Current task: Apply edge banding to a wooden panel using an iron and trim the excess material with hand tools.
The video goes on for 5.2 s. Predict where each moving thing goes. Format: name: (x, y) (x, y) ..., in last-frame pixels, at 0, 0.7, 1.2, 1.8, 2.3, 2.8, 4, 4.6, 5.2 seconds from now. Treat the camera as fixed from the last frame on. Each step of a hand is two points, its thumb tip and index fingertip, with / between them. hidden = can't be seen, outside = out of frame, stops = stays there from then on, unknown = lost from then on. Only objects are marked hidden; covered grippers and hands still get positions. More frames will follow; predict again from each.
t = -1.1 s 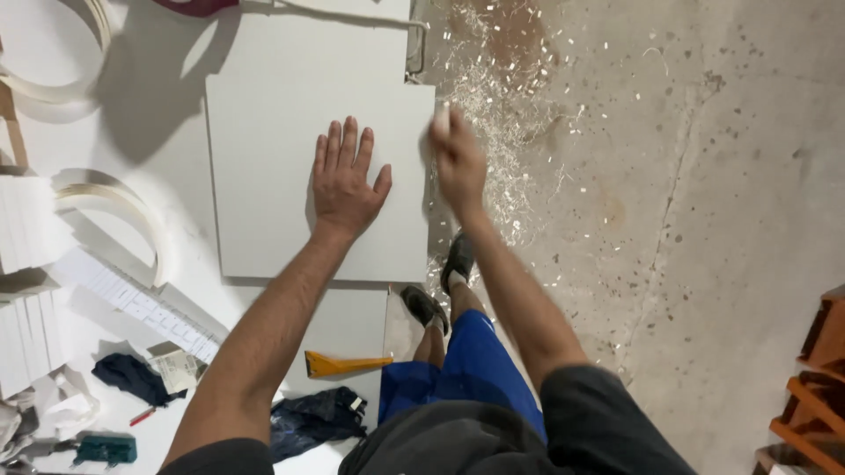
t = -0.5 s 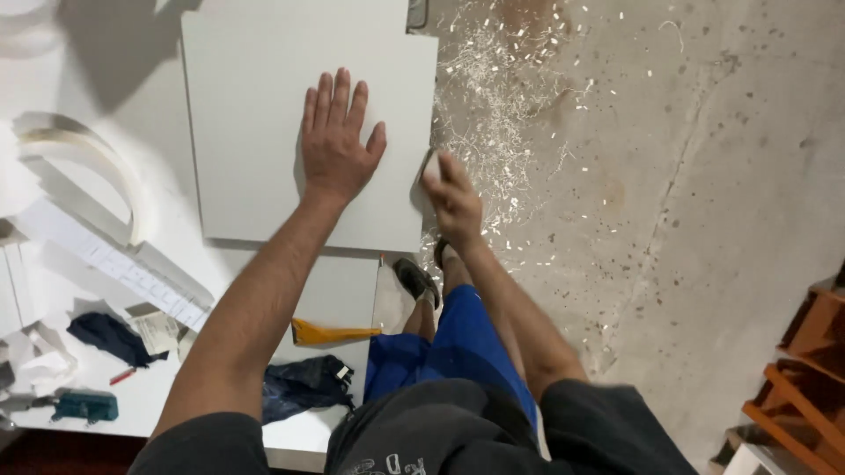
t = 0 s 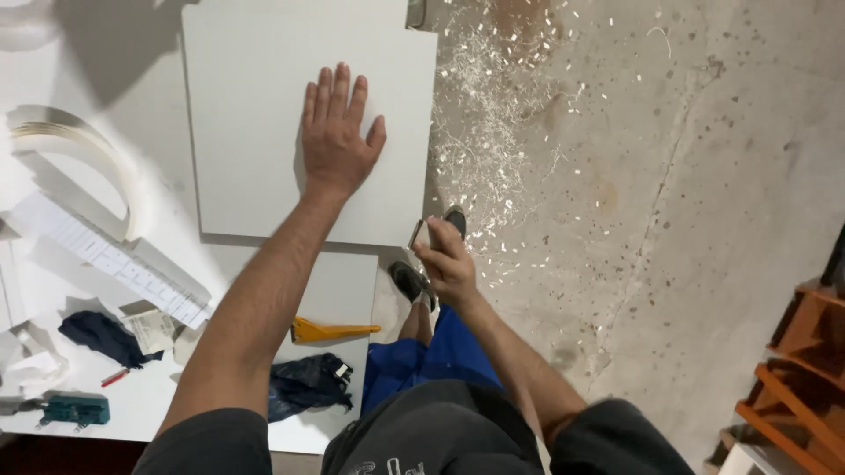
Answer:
sanding block: (422, 236) (425, 147) (419, 170) (412, 213) (415, 178) (425, 226) (411, 245) (426, 20) (343, 267)
left hand: (379, 118)/(362, 79) (381, 120)/(365, 83) (381, 123)/(366, 84) (378, 123)/(364, 86) (379, 122)/(364, 83) (375, 120)/(363, 83) (379, 122)/(363, 83) (378, 124)/(365, 86) (338, 108)/(327, 84)
right hand: (422, 241)/(423, 224) (433, 140)/(422, 142) (429, 160)/(418, 142) (407, 206)/(401, 195) (411, 186)/(413, 171) (421, 238)/(415, 229) (408, 247)/(407, 232) (422, 48)/(421, 48) (321, 296)/(315, 283)

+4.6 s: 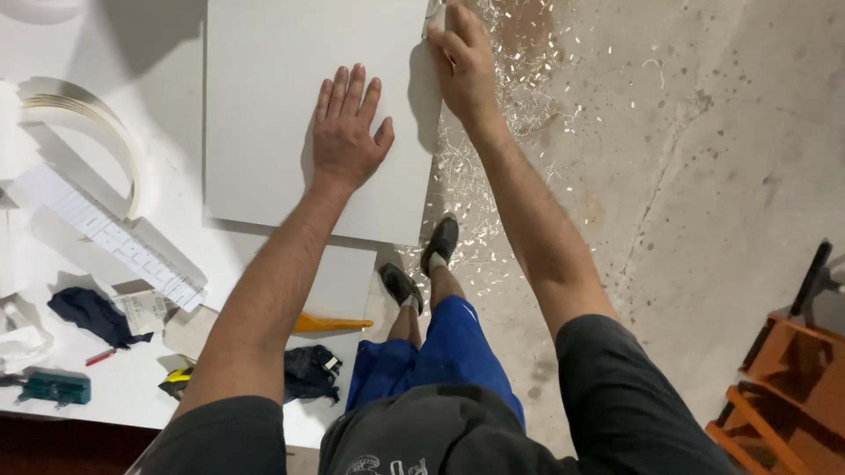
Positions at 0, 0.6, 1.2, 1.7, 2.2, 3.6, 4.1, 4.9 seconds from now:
white wooden panel: (322, 119) (314, 127) (319, 118) (319, 128) (319, 133) (326, 133) (323, 144) (325, 119)
sanding block: (438, 21) (339, 257) (341, 269) stops
left hand: (386, 117)/(376, 79) (348, 99)/(338, 75) (346, 101)/(340, 78) (349, 100)/(339, 76) (348, 100)/(338, 78) (355, 106)/(342, 83) (428, 201)/(409, 151) (231, 137)/(200, 131)
right hand: (435, 47)/(433, 47) (318, 283)/(313, 269) (385, 95)/(423, 44) (420, 264)/(422, 268) (412, 234)/(416, 217) (373, 168)/(415, 157) (446, 259)/(441, 260) (436, 112)/(428, 123)

